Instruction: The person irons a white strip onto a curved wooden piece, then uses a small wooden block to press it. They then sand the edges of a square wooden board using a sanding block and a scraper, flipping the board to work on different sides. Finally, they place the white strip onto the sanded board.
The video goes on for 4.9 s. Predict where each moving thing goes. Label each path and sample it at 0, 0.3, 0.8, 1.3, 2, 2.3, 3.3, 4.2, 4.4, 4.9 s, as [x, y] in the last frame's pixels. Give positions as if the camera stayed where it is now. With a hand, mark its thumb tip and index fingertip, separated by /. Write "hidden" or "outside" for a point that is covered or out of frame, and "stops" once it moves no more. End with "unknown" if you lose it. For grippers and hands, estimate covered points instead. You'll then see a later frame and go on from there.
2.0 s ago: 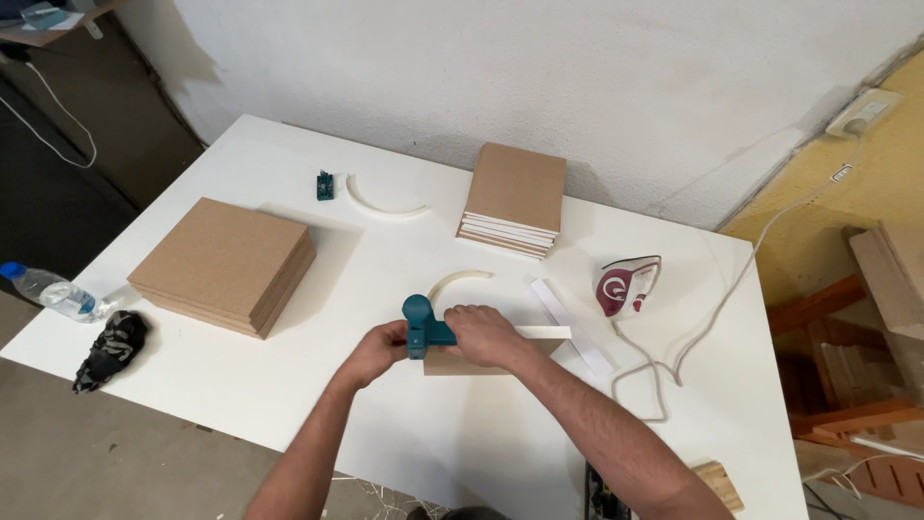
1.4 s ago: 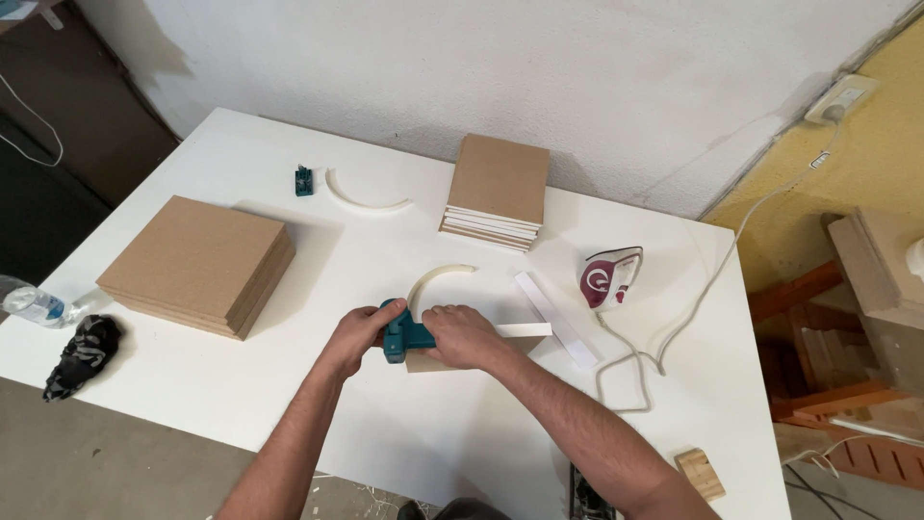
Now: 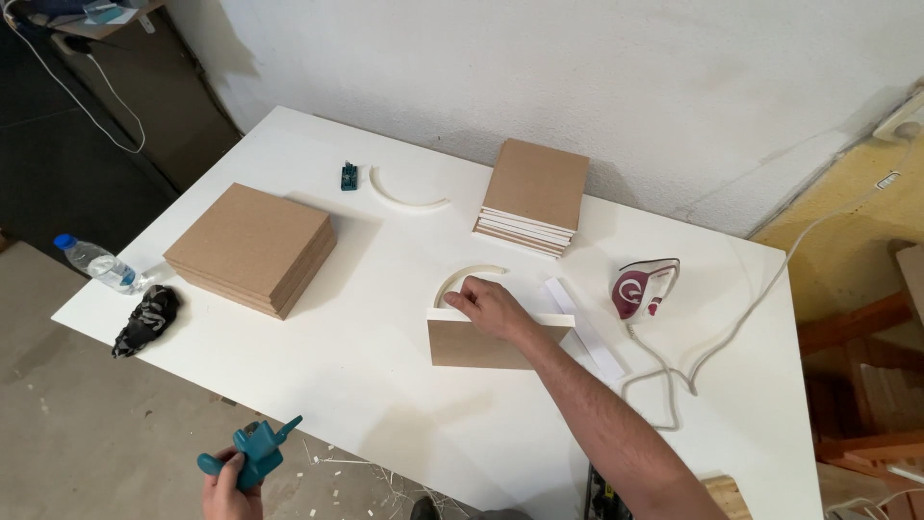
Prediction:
teal end cutter with round knob: [257, 452] [231, 447] [325, 352] [366, 287] [377, 281] stops
square wooden board with white edge: [494, 339] [493, 338] [487, 338] [486, 344] [486, 351] [507, 411] [467, 445] stops
left hand: [234, 449]/[237, 450] [205, 455]/[194, 459] [314, 351]/[315, 362] [360, 289]/[351, 305] [441, 357]/[442, 352] [453, 430]/[470, 422] [475, 495]/[514, 481] [472, 472]/[504, 460] [475, 490]/[510, 474] [473, 488]/[506, 474]
right hand: [449, 293]/[476, 307] [448, 293]/[476, 306] [471, 335]/[478, 302] [506, 339]/[504, 332] [516, 370]/[499, 370] [521, 420]/[526, 416] outside [609, 435]/[618, 432] outside outside

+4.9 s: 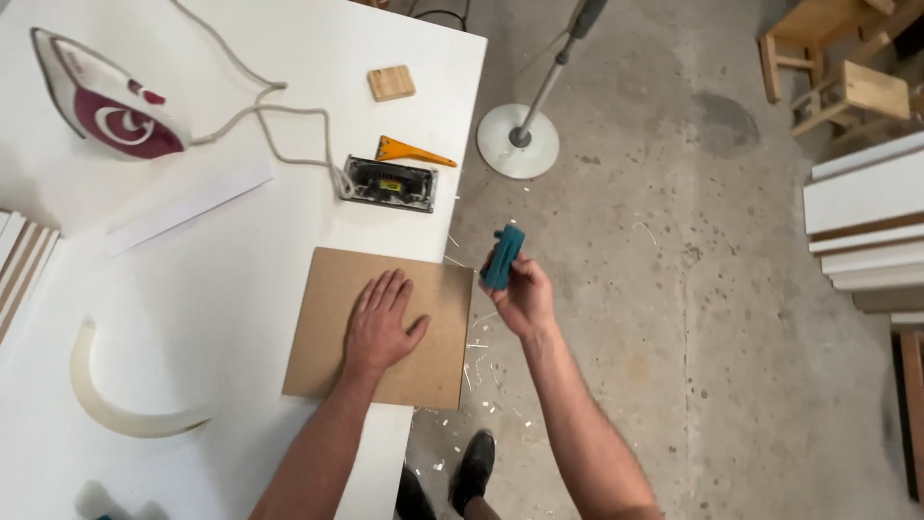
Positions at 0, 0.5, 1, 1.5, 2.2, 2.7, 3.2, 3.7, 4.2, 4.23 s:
teal rectangular edge trimmer: [502, 257] [548, 349] [494, 406] [464, 410] [480, 270] [551, 269] [465, 411] [470, 361] [516, 200] [519, 199]
right hand: [511, 261]/[501, 245] [565, 340]/[544, 344] [499, 410]/[494, 403] [465, 403]/[459, 408] [480, 258]/[478, 261] [539, 277]/[557, 270] [472, 403]/[464, 409] [471, 350]/[466, 360] [510, 203]/[524, 202] [511, 204]/[523, 200]

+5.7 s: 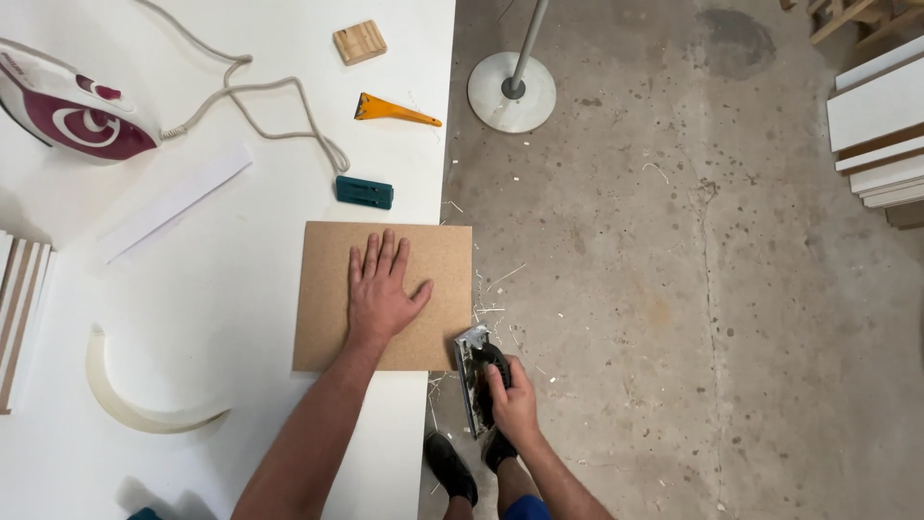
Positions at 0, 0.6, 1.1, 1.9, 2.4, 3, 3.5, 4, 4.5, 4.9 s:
black hand sanding block: [479, 378] [477, 353] [470, 315] [473, 365] [475, 344] [472, 247] [465, 301] [432, 158] [402, 154] [402, 154]
orange scraper: [391, 110] [391, 110] [391, 110] [391, 110] [391, 110] [391, 110] [391, 110] [391, 110] [388, 100] [474, 294]
right hand: [491, 367]/[491, 367] [481, 340]/[488, 345] [473, 301]/[479, 305] [480, 356]/[484, 356] [484, 329]/[486, 331] [472, 228]/[481, 234] [468, 283]/[477, 287] [425, 139]/[443, 137] [400, 110]/[401, 99] [477, 301]/[466, 303]

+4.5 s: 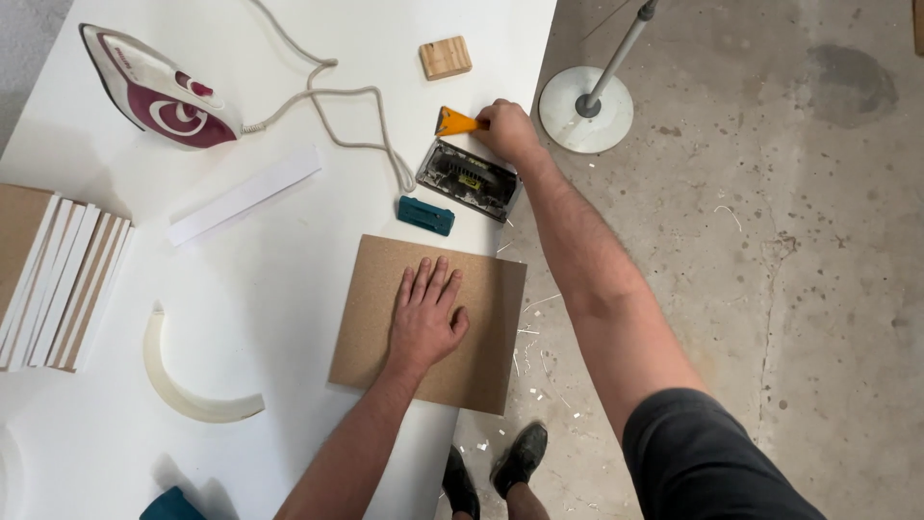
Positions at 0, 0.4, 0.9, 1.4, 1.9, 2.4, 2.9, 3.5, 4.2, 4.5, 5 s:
orange scraper: [463, 123] [522, 347] [480, 458] [494, 413] [507, 349] [535, 287] [522, 146] [470, 123] stops
right hand: [474, 132]/[476, 121] [522, 351]/[510, 350] [481, 453]/[474, 463] [495, 409]/[482, 406] [510, 345]/[499, 344] [538, 278]/[521, 281] [524, 154]/[533, 145] [525, 231]/[526, 242] [504, 411]/[525, 424] [520, 306]/[522, 303] [477, 166]/[487, 149]

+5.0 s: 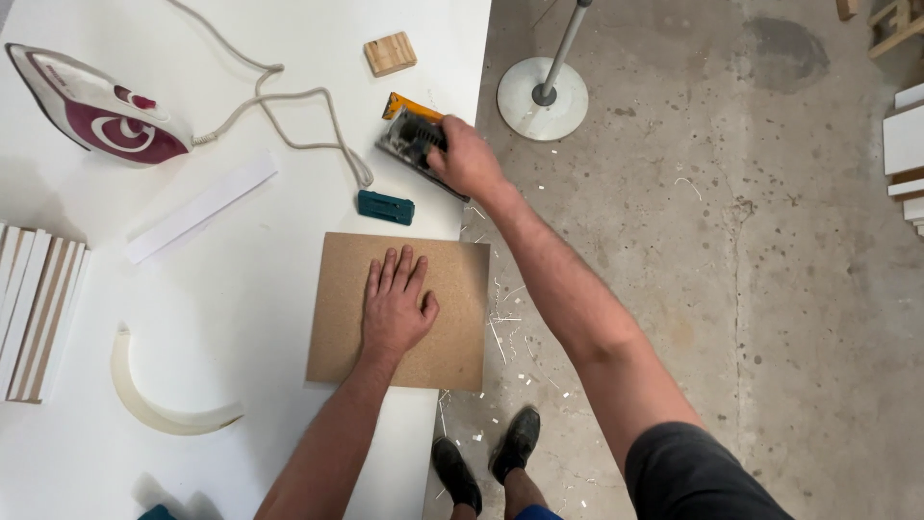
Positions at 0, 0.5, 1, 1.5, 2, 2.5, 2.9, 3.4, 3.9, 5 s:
black hand sanding block: [423, 150] [489, 381] [492, 383] [489, 343] [485, 282] [500, 257] [497, 264] [480, 268] [478, 334] [478, 184]
right hand: [430, 151]/[438, 134] [501, 382]/[505, 370] [505, 371]/[502, 367] [496, 333]/[502, 339] [486, 271]/[501, 280] [509, 240]/[506, 256] [507, 246]/[508, 253] [480, 257]/[497, 268] [480, 333]/[496, 338] [479, 169]/[494, 175]

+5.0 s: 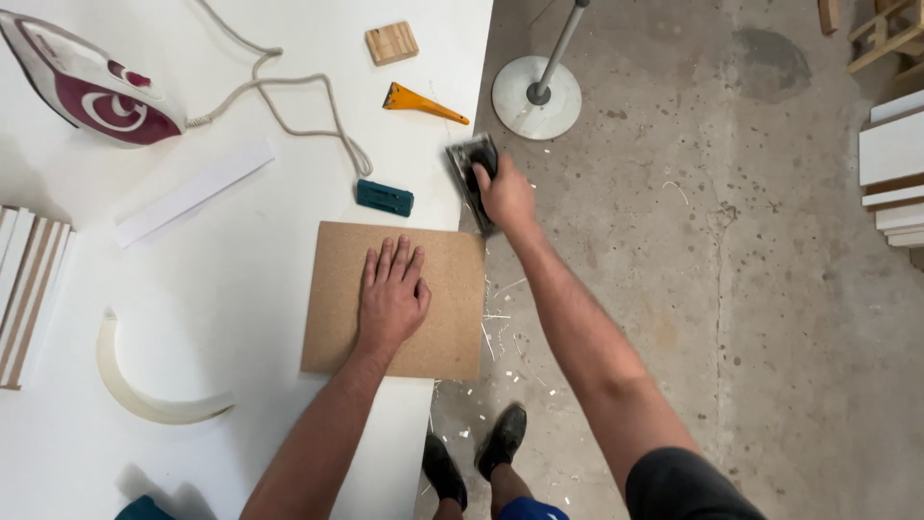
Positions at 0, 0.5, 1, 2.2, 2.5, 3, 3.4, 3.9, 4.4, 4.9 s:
square wooden board with white edge: [394, 300] [394, 300] [394, 300] [402, 370] [413, 355] [387, 344] [382, 344] [385, 328] stops
teal rectangular edge trimmer: [384, 198] [384, 198] [384, 198] [384, 198] [384, 198] [384, 198] [384, 198] [374, 192] [487, 406] [477, 400]
black hand sanding block: [476, 179] [429, 155] stops
left hand: [421, 280]/[422, 251] [417, 277]/[421, 248] [424, 274]/[423, 245] [220, 381]/[245, 319] [301, 406]/[298, 357] [310, 378]/[301, 354] [434, 294]/[419, 260] [437, 288]/[421, 252] stops
right hand: [479, 163]/[493, 171] [416, 248]/[410, 215] [494, 371]/[496, 355] [521, 355]/[528, 347] [510, 340]/[499, 321] [460, 315]/[459, 327] [458, 314]/[485, 309] [377, 203]/[371, 174] [492, 392]/[487, 390] [480, 390]/[477, 379]

